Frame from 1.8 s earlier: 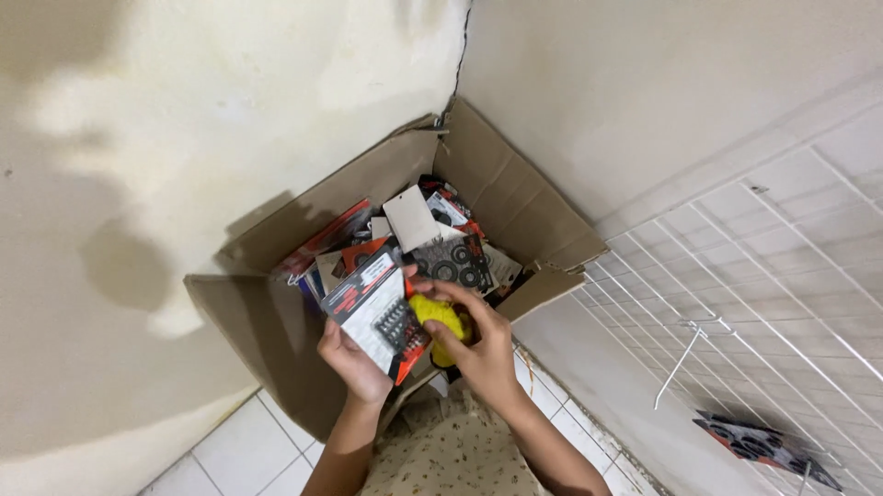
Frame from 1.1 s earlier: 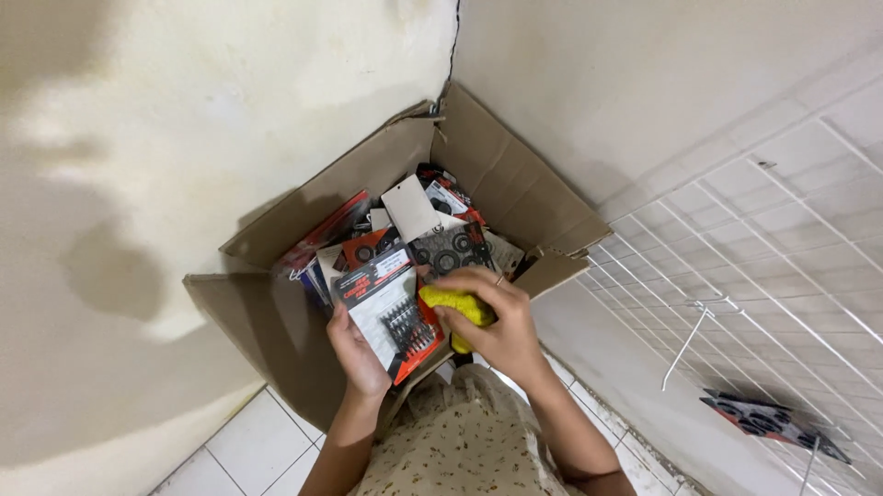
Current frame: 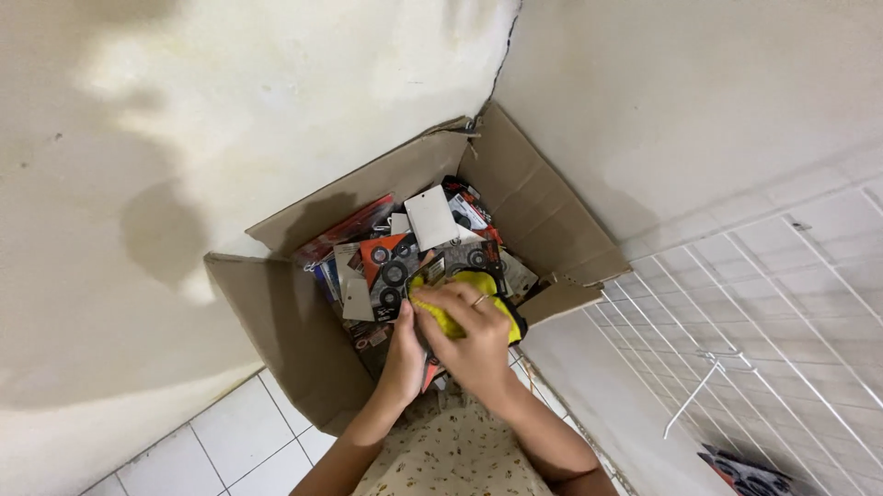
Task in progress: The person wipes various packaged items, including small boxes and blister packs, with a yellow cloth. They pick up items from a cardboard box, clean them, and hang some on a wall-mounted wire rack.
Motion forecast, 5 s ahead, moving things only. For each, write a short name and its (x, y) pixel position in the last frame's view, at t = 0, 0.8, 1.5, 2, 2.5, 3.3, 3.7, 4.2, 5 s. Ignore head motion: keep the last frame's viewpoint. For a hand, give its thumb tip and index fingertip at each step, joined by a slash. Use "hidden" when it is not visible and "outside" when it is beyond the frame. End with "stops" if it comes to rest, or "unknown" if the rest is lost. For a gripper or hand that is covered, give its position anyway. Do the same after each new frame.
red and black blister pack of springs: (425, 328) (410, 324) (398, 301) (381, 309) (378, 297) (389, 325) (399, 336) (411, 326) (366, 303)
yellow cloth with dark backing: (469, 306) (497, 300) (462, 335) (474, 323) (467, 313) (440, 326) (472, 316) (444, 321) (447, 373)
left hand: (402, 308)/(438, 308) (371, 300)/(421, 307) (372, 311)/(403, 257) (327, 297)/(374, 248) (326, 292)/(376, 245) (355, 305)/(413, 272) (372, 313)/(429, 284) (380, 318)/(433, 283) (285, 300)/(364, 239)
right hand: (434, 294)/(430, 284) (426, 316)/(416, 308) (395, 354)/(418, 359) (445, 337)/(456, 357) (443, 325)/(471, 349) (430, 318)/(463, 344) (438, 315)/(439, 335) (426, 313)/(436, 317) (434, 355)/(436, 343)

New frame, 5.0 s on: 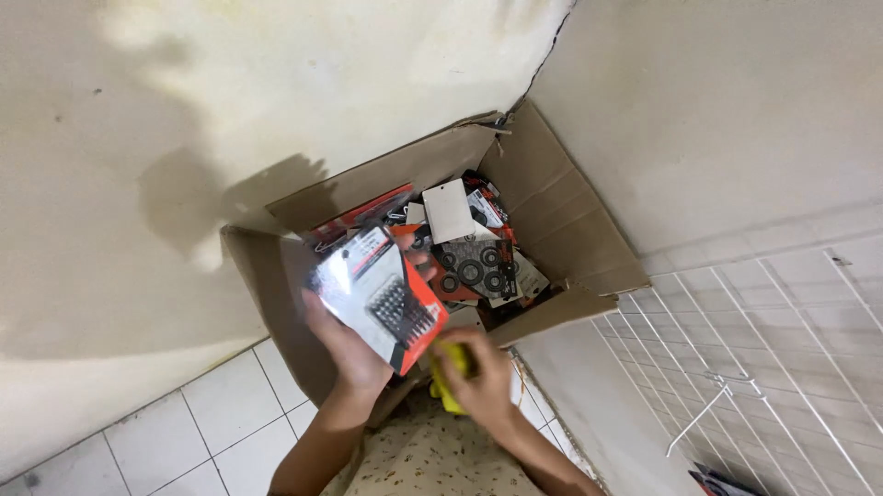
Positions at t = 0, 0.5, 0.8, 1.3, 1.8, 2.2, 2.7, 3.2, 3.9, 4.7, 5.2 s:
red and black blister pack of springs: (379, 299) (410, 303) (406, 303) (404, 311) (385, 315) (378, 310) (358, 285) (375, 279) (365, 294) (411, 293) (405, 305)
yellow cloth with dark backing: (453, 372) (447, 324) (455, 304) (445, 265) (423, 273) (427, 299) (407, 355) (419, 393) (423, 346) (432, 364) (438, 324)
left hand: (298, 291)/(380, 232) (357, 291)/(436, 262) (368, 279)/(425, 268) (345, 273)/(392, 255) (326, 277)/(378, 255) (323, 280)/(378, 253) (292, 280)/(346, 223) (345, 268)/(378, 234) (294, 308)/(357, 238) (358, 296)/(430, 259) (370, 307)/(415, 278)
right hand: (440, 353)/(444, 341) (423, 316)/(422, 305) (419, 293)/(414, 286) (383, 259)/(379, 250) (371, 274)/(366, 267) (379, 280)/(370, 273) (416, 327)/(418, 287) (436, 358)/(424, 356) (415, 342)/(411, 327) (416, 320)/(409, 320) (423, 280)/(413, 276)

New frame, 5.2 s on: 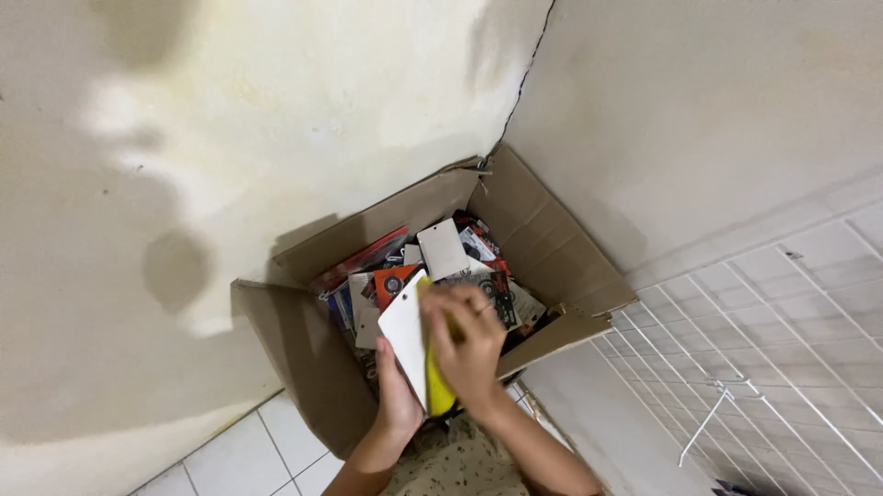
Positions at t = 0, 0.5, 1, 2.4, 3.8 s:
red and black blister pack of springs: (408, 338) (407, 327) (408, 305) (412, 311) (412, 334)
yellow cloth with dark backing: (440, 351) (436, 352) (418, 362) (425, 359) (435, 355)
left hand: (375, 341)/(417, 311) (381, 333)/(411, 305) (368, 329)/(405, 301) (378, 328)/(414, 294) (379, 321)/(412, 309)
right hand: (423, 311)/(414, 307) (408, 308)/(397, 305) (402, 313)/(391, 308) (403, 316)/(399, 310) (403, 329)/(400, 315)

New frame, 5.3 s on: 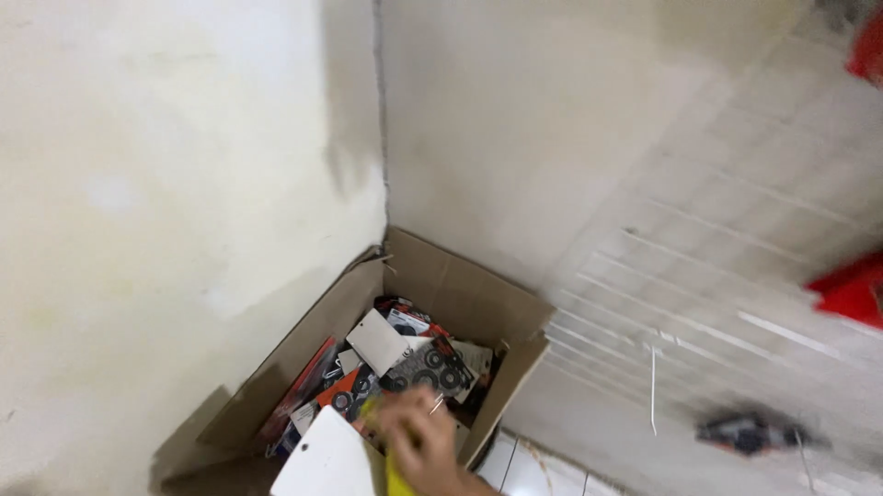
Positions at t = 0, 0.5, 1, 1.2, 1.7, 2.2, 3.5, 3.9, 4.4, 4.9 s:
yellow cloth with dark backing: (393, 455) (411, 402) (437, 404) stops
right hand: (389, 418)/(379, 420) (387, 371)/(386, 353) outside/(497, 471) outside outside outside outside outside unknown

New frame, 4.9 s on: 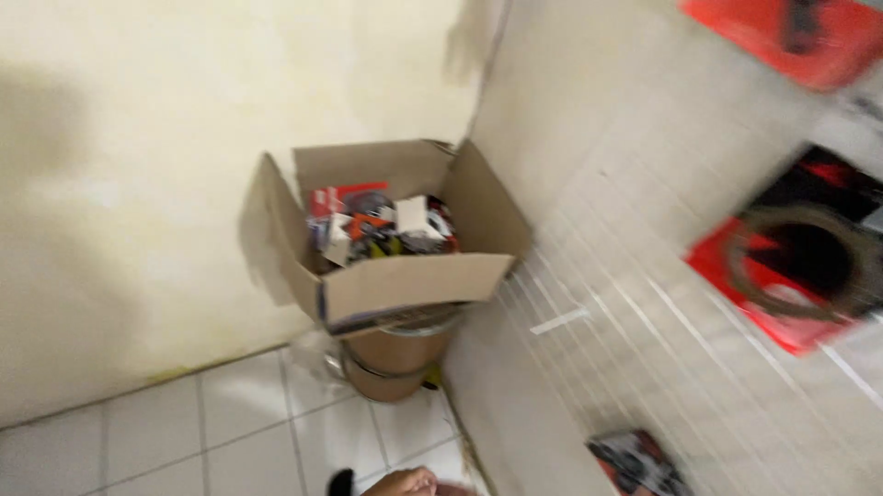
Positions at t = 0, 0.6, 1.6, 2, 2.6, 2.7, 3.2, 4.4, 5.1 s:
yellow cloth with dark backing: (277, 214) (277, 214) (220, 159) (199, 166) (270, 168) (240, 162) (225, 171) (242, 167) (222, 161)
left hand: (430, 485)/(431, 485) (178, 242)/(200, 242) (233, 167)/(232, 156) (198, 154)/(199, 138) (204, 180)/(216, 185) (204, 181)/(219, 185) (205, 185)/(229, 180) (192, 163)/(199, 140) (180, 154)/(185, 142)
right hand: (450, 471)/(439, 457) (342, 259)/(325, 266) (258, 173)/(277, 147) (225, 174)/(232, 163) (318, 138)/(318, 128) (272, 157)/(269, 148) (222, 188)/(223, 177) (292, 159)/(291, 169) (256, 172)/(281, 140)

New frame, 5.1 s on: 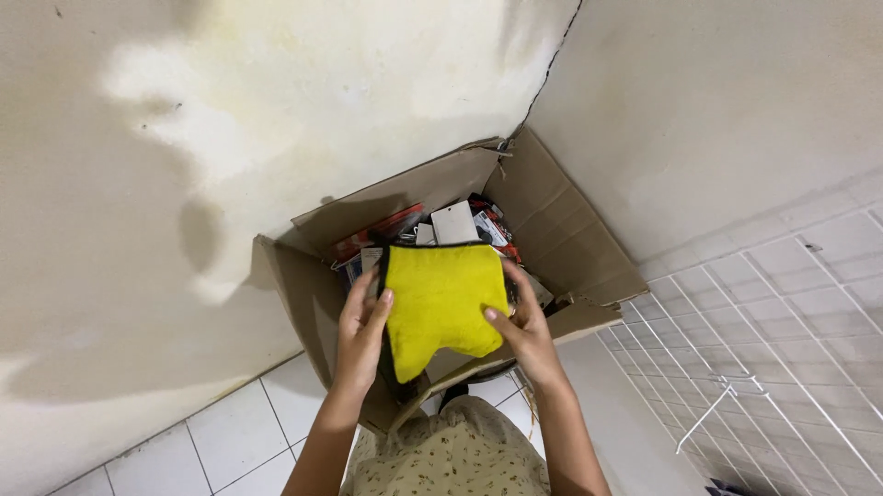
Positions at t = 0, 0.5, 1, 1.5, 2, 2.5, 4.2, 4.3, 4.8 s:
yellow cloth with dark backing: (441, 303) (457, 315) (455, 313) (465, 326) (466, 322) (519, 306) (493, 266) (494, 257) (517, 246)
small white pack with metal ring: hidden hidden hidden hidden hidden hidden (476, 233) (473, 234) (503, 210)
left hand: (392, 297)/(380, 269) (426, 334)/(421, 297) (404, 311)/(402, 289) (426, 326)/(413, 280) (456, 339)/(436, 290) (404, 354)/(417, 337) unknown
right hand: (482, 314)/(496, 264) (472, 337)/(482, 287) (500, 320)/(494, 310) (504, 321)/(500, 300) (501, 321)/(494, 285) (531, 308)/(536, 285) (484, 262)/(485, 248) (492, 253)/(491, 237) (524, 237)/(526, 227)

